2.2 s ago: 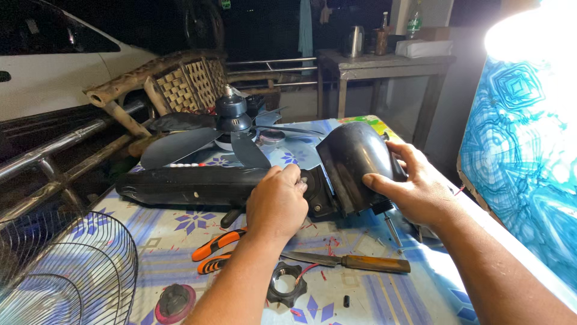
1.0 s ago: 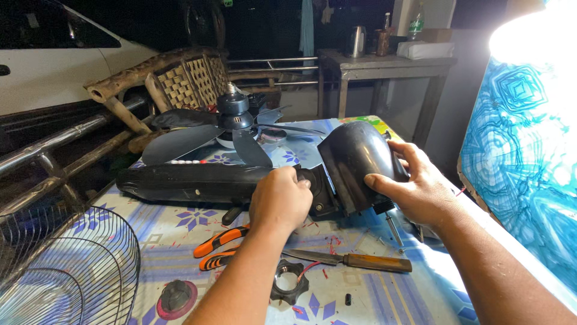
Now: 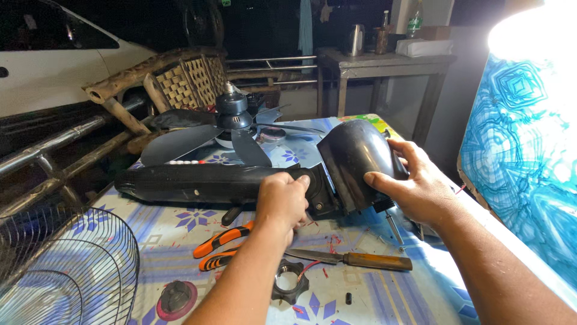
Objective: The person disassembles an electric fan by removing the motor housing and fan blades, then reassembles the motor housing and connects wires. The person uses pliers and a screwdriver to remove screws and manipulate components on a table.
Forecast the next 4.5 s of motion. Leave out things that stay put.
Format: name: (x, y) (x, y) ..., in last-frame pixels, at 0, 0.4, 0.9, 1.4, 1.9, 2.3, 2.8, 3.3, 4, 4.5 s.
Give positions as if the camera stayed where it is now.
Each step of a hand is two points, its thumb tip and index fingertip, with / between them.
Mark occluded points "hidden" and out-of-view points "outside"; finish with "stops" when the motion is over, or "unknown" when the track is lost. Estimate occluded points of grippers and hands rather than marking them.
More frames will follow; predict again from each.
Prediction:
left hand: (307, 177)/(302, 197) (305, 181)/(297, 186) (302, 189)/(300, 180) (302, 181)/(293, 192) (300, 187)/(304, 180) (311, 185)/(292, 183) (311, 187)/(295, 178) (303, 188)/(294, 173) (309, 180)/(293, 181) (311, 183)/(288, 169)

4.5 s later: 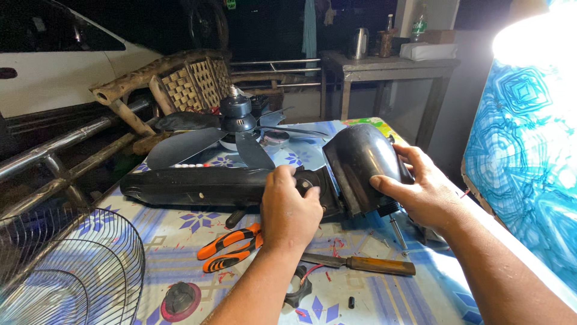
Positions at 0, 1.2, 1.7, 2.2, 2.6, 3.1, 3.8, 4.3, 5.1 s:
left hand: (316, 187)/(294, 172) (312, 186)/(302, 173) (315, 182)/(296, 187) (313, 189)/(301, 176) (309, 186)/(300, 176) (311, 189)/(303, 168) (319, 178)/(295, 192) (313, 184)/(295, 178) (305, 182)/(296, 169)

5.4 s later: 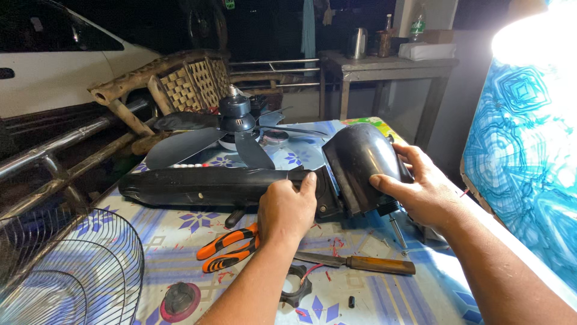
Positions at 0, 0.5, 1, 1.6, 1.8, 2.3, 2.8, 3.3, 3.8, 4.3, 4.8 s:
left hand: (312, 175)/(300, 200) (313, 180)/(296, 182) (314, 184)/(298, 191) (313, 187)/(313, 181) (313, 181)/(297, 173) (312, 175)/(297, 187) (315, 174)/(293, 183) (315, 177)/(298, 184) (309, 188)/(311, 176) (304, 190)/(309, 176) (299, 188)/(306, 176)

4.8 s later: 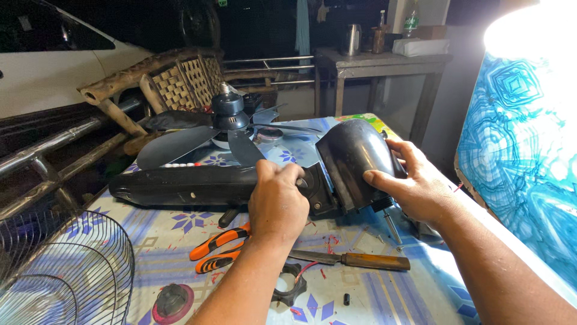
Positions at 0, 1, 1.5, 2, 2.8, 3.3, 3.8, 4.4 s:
left hand: (292, 187)/(299, 174) (307, 185)/(308, 175) (294, 188)/(293, 169) (306, 182)/(291, 172) (309, 184)/(293, 178) (306, 185)/(295, 171) (310, 184)/(302, 176) (298, 187)/(299, 172)

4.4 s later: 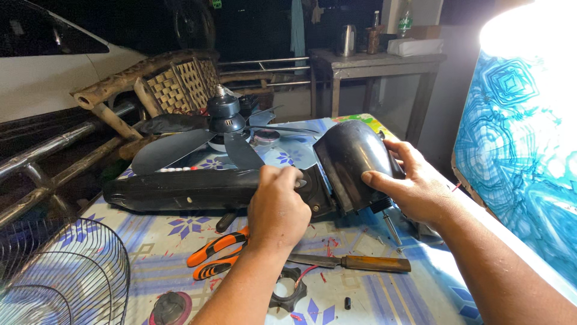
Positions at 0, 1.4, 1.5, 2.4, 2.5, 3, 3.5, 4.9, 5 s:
black fan motor housing with neck: (321, 178) (322, 179) (323, 178) (324, 180) (324, 180) (323, 181) (322, 181) (278, 191) (278, 191)
black tilt-locking knob: (298, 183) (298, 186) (298, 184) (298, 183) (296, 184) (298, 183) (297, 184) (279, 178) (279, 178)
left hand: (295, 190)/(296, 174) (294, 191)/(303, 178) (297, 184)/(294, 170) (296, 189)/(291, 174) (305, 185)/(291, 179) (294, 193)/(301, 181) (303, 184)/(299, 179) (292, 288)/(288, 270) (291, 287)/(286, 269)
right hand: (363, 176)/(384, 143) (368, 172)/(384, 141) (372, 171)/(385, 143) (375, 167)/(379, 149) (375, 169)/(379, 150) (376, 169)/(379, 151) (376, 170)/(378, 152) (365, 236)/(377, 207) (365, 237)/(376, 207)

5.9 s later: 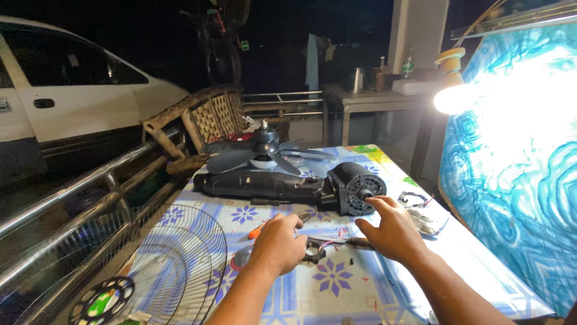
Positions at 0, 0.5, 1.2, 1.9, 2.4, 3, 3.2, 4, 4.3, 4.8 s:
translucent fan blade with pink hub: (293, 162) (293, 162) (293, 162) (291, 155) (329, 144) (335, 139) (316, 157) (315, 167) (301, 166) (300, 170)
left hand: (304, 237)/(299, 227) (292, 192)/(288, 185) (294, 174)/(284, 165) (299, 174)/(289, 166) (296, 176)/(288, 173) (329, 174)/(326, 166) (314, 162)/(310, 156) (311, 173)/(316, 174) (299, 170)/(304, 165) (300, 175)/(304, 170)
right hand: (359, 225)/(369, 201) (352, 193)/(360, 174) (313, 190)/(324, 183) (313, 146)/(327, 148) (383, 114)/(392, 113) (385, 159)/(389, 152) (375, 175)/(376, 167) (386, 180)/(378, 164) (392, 174)/(389, 162) (380, 187)/(380, 181)

